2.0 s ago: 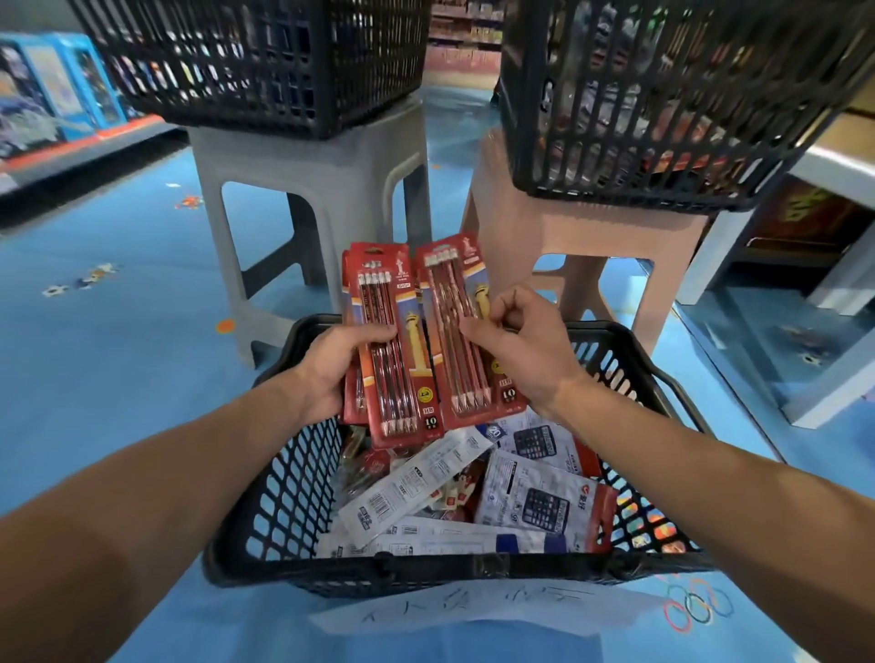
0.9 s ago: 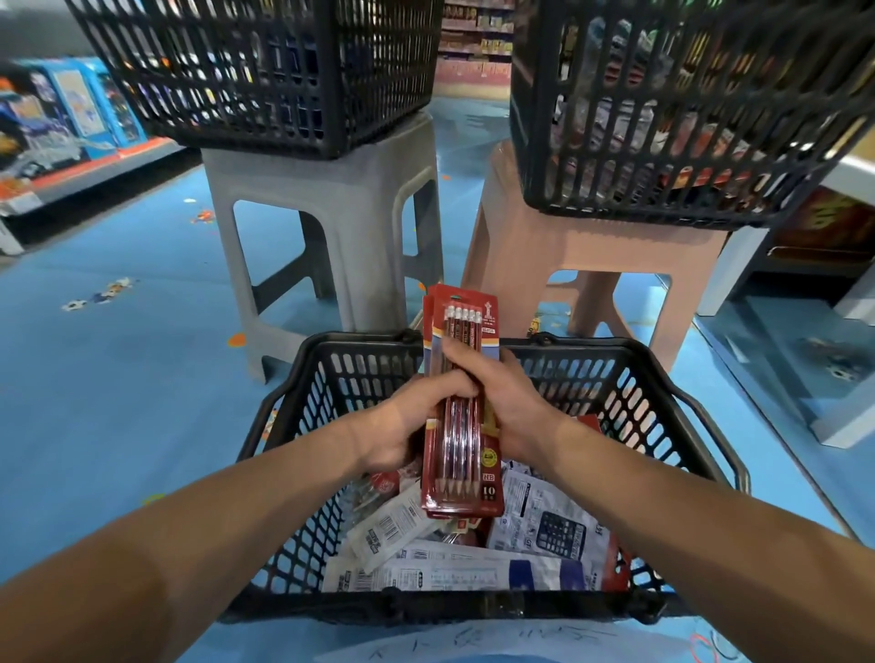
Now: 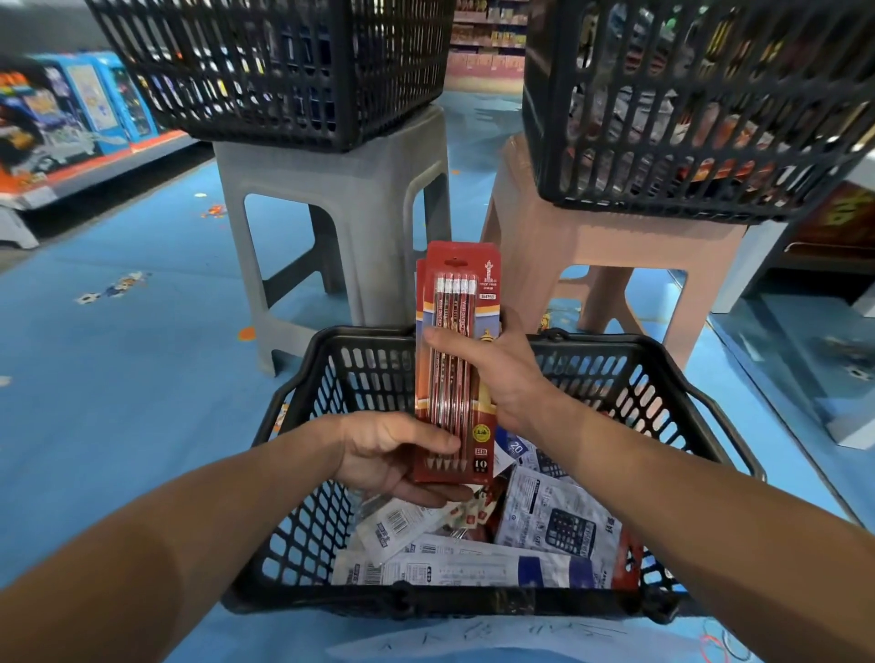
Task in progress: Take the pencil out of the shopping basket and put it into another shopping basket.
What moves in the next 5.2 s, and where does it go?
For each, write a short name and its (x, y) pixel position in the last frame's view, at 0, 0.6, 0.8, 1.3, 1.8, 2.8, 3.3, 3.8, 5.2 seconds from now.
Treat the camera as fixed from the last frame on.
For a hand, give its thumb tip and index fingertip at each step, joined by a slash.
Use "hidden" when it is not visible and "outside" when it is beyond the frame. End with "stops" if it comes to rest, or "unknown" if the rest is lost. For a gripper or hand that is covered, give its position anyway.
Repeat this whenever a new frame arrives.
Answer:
red pencil packs: (458, 364) (452, 372) (453, 372) (442, 356) (429, 332) hidden outside outside (242, 41)
left hand: (462, 462)/(481, 457) (441, 476)/(471, 466) (444, 475)/(471, 475) (442, 474)/(450, 465) (442, 387)/(451, 350) unknown
right hand: (423, 342)/(462, 305) (415, 358)/(434, 326) (421, 359)/(435, 330) (404, 353)/(426, 314) (390, 309)/(416, 275) unknown

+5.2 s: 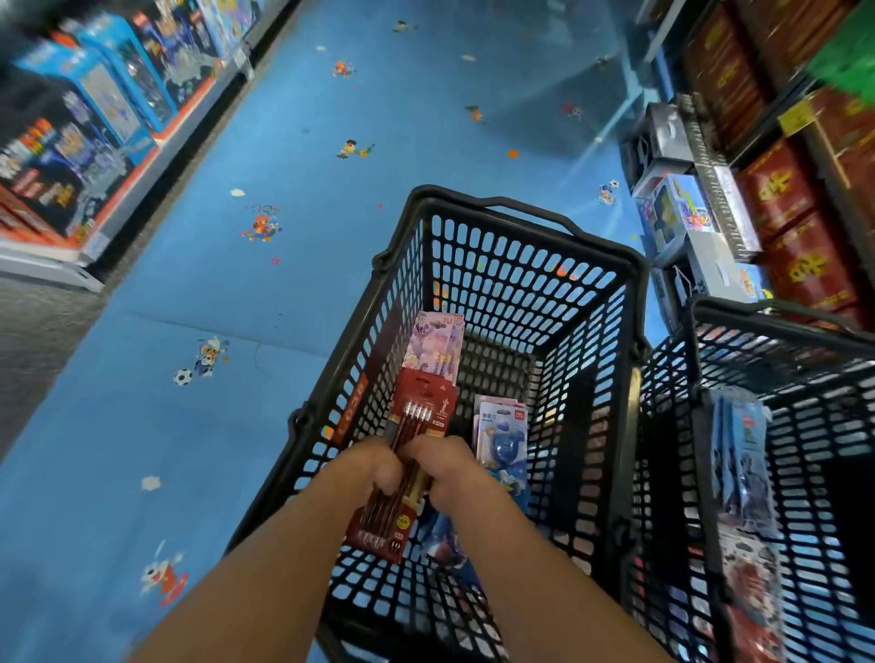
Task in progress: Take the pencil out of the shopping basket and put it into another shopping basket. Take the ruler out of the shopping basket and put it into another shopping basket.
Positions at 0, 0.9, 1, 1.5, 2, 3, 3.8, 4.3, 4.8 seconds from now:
red pencil packs: (402, 465) (415, 424) (415, 424) (415, 424) hidden hidden hidden hidden hidden
bunch of blue-white ruler packs: (497, 612) (497, 612) (497, 612) (497, 612) (512, 599) (490, 579) (475, 608) (485, 602) (504, 596)
left hand: (388, 491)/(395, 473) outside outside outside outside/(490, 654) (503, 640)/(492, 630) (515, 660)/(499, 658) outside/(502, 652) outside
right hand: (398, 458)/(396, 450) outside outside outside outside/(515, 659) outside (528, 646)/(523, 645) (539, 660)/(534, 644) (538, 661)/(536, 646)

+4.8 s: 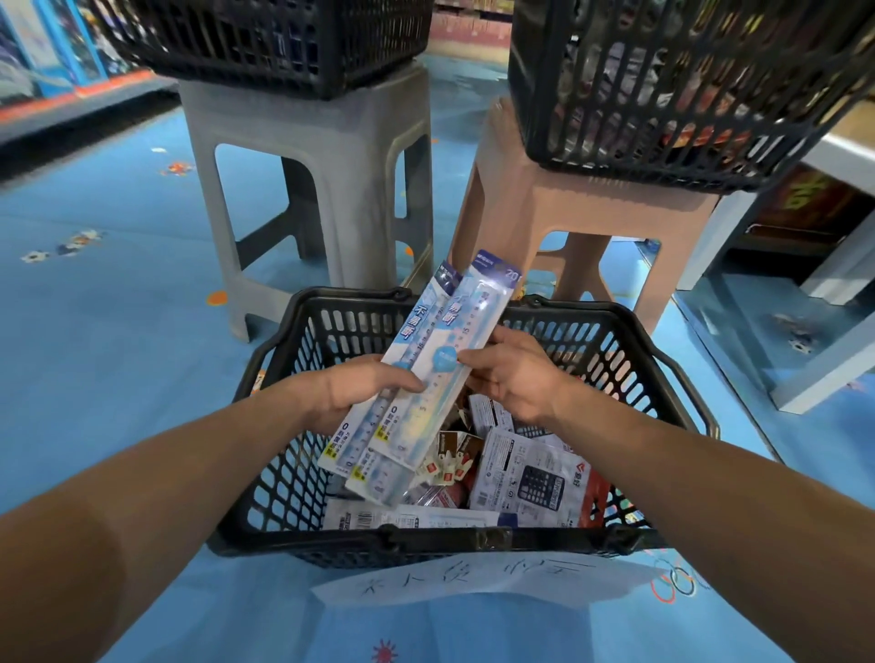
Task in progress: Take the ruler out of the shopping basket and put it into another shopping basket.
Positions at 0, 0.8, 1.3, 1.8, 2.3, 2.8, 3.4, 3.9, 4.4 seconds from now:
bunch of blue-white ruler packs: (424, 379) (420, 377) (416, 385) (416, 391) (395, 384) (408, 391) (396, 385) (418, 382) (411, 387)
single blue-white ruler pack: (421, 518) (421, 518) (421, 518) (421, 518) (421, 518) (417, 534) (482, 407) (420, 379) (411, 388)
left hand: (429, 402)/(431, 399) (448, 404)/(436, 399) (426, 336)/(438, 377) (450, 419)/(434, 410) (408, 428)/(403, 408) (420, 434)/(412, 412) (421, 366)/(418, 401) (443, 407)/(441, 404) (425, 431)/(424, 410)
right hand: (457, 361)/(450, 335) (434, 328)/(446, 328) (428, 345)/(432, 348) (428, 329)/(441, 343) (434, 453)/(445, 465) (442, 518)/(452, 526) (479, 363)/(484, 355) (450, 355)/(469, 338) (441, 298)/(468, 276)

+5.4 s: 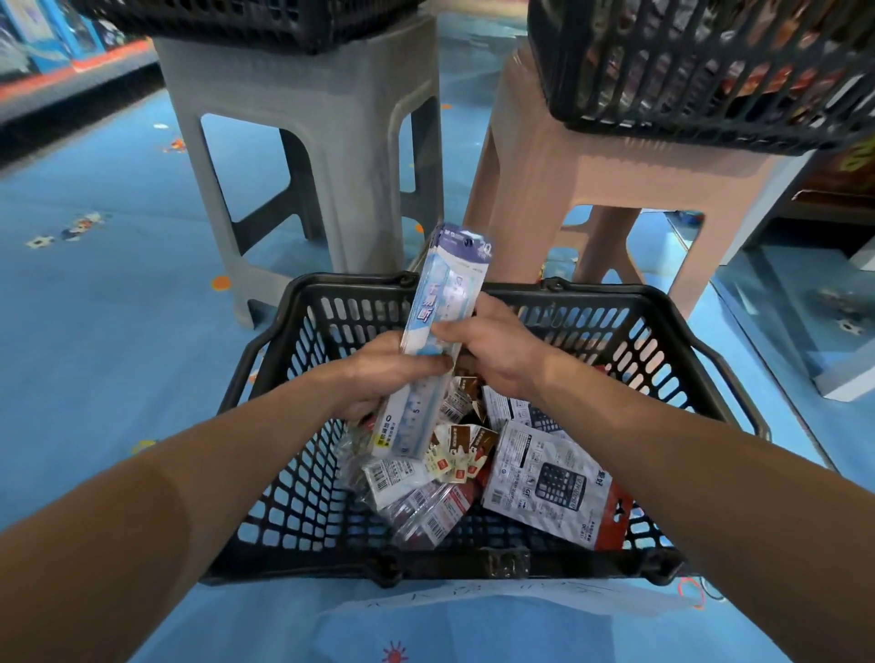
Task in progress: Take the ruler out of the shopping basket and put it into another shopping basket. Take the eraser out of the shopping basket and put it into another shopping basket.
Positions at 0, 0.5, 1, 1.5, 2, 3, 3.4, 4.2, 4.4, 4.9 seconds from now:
bunch of blue-white ruler packs: (432, 344) (414, 256) hidden hidden outside outside outside outside hidden hidden
single blue-white ruler pack: (432, 344) (414, 235) hidden hidden outside outside outside outside hidden hidden
left hand: (448, 370)/(448, 355) (437, 235)/(469, 215) unknown
right hand: (437, 332)/(426, 303) (411, 241)/(409, 217) unknown

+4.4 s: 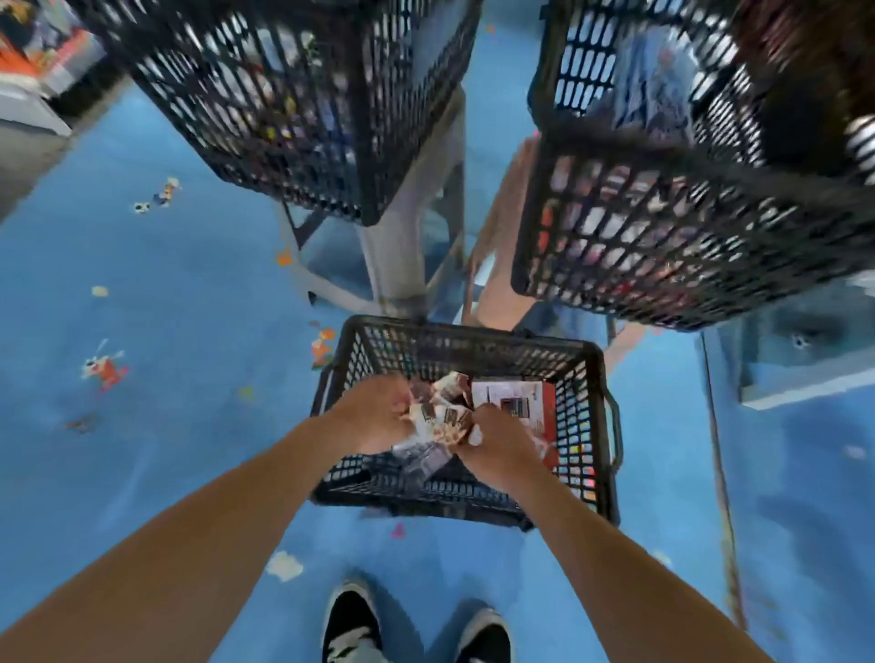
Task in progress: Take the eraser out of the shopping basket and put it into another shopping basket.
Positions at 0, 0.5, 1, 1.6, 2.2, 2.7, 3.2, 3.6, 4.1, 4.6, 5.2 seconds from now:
bunch of yellow eraser packets: (437, 421) (437, 421) (429, 425) (442, 410) (463, 398) (445, 403) (443, 412) (443, 414) (429, 407) (418, 384) (410, 377)
left hand: (405, 425)/(405, 404) (427, 445)/(424, 407) (420, 455)/(423, 405) (405, 462)/(413, 411) (419, 431)/(428, 406) (431, 389)/(451, 413) (438, 402)/(450, 418) (437, 406)/(450, 414) (430, 434)/(439, 411) (425, 403)/(425, 380) (419, 400)/(413, 366)
right hand: (453, 445)/(464, 432) (462, 443)/(430, 409) (450, 425)/(433, 412) (453, 397)/(453, 396) (484, 386)/(484, 389) (459, 395)/(454, 390) (454, 402)/(450, 401) (455, 393)/(462, 394) (448, 395)/(468, 398) (452, 393)/(474, 384) (453, 398)/(451, 393)

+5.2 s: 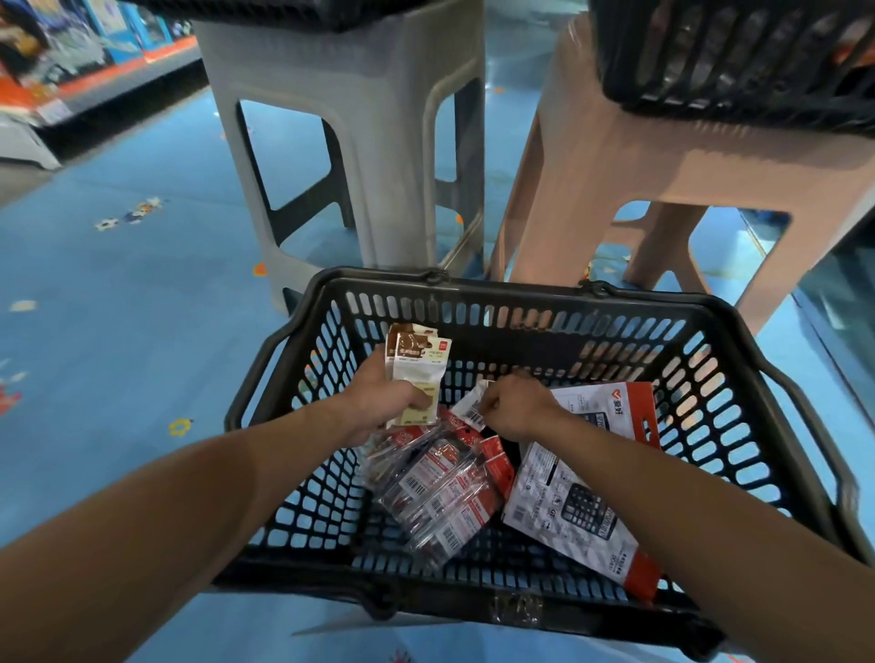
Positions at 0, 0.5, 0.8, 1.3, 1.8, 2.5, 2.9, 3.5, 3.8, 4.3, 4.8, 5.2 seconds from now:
bunch of yellow eraser packets: (416, 376) (422, 372) (420, 370) (446, 373) (453, 384) (464, 387) (465, 390) (480, 381) (499, 381) (523, 402) (507, 385) (493, 347)
yellow eraser packet: (473, 405) (478, 403) (483, 397) (486, 390) (490, 375) (470, 390) (466, 394) hidden hidden hidden hidden hidden
yellow eraser packet: hidden hidden hidden hidden hidden hidden hidden hidden hidden hidden (422, 375) (442, 348)
left hand: (430, 409)/(419, 360) (434, 403)/(422, 353) (433, 405)/(421, 350) (462, 401)/(471, 371) (450, 378)/(473, 384) (457, 365)/(481, 392) (484, 355)/(493, 392) (492, 412)/(506, 399) (466, 421)/(459, 403) (391, 412)/(393, 370) (414, 379)/(409, 375) (448, 353)/(458, 352)
right hand: (485, 413)/(480, 409) (498, 405)/(495, 394) (488, 383)/(471, 379) (500, 372)/(475, 360) (489, 344)/(487, 347) (474, 357)/(472, 349) (470, 356)/(472, 355) (469, 382)/(457, 389) (487, 383)/(483, 377) (504, 406)/(515, 395) (503, 400)/(498, 382) (499, 363)/(482, 335)

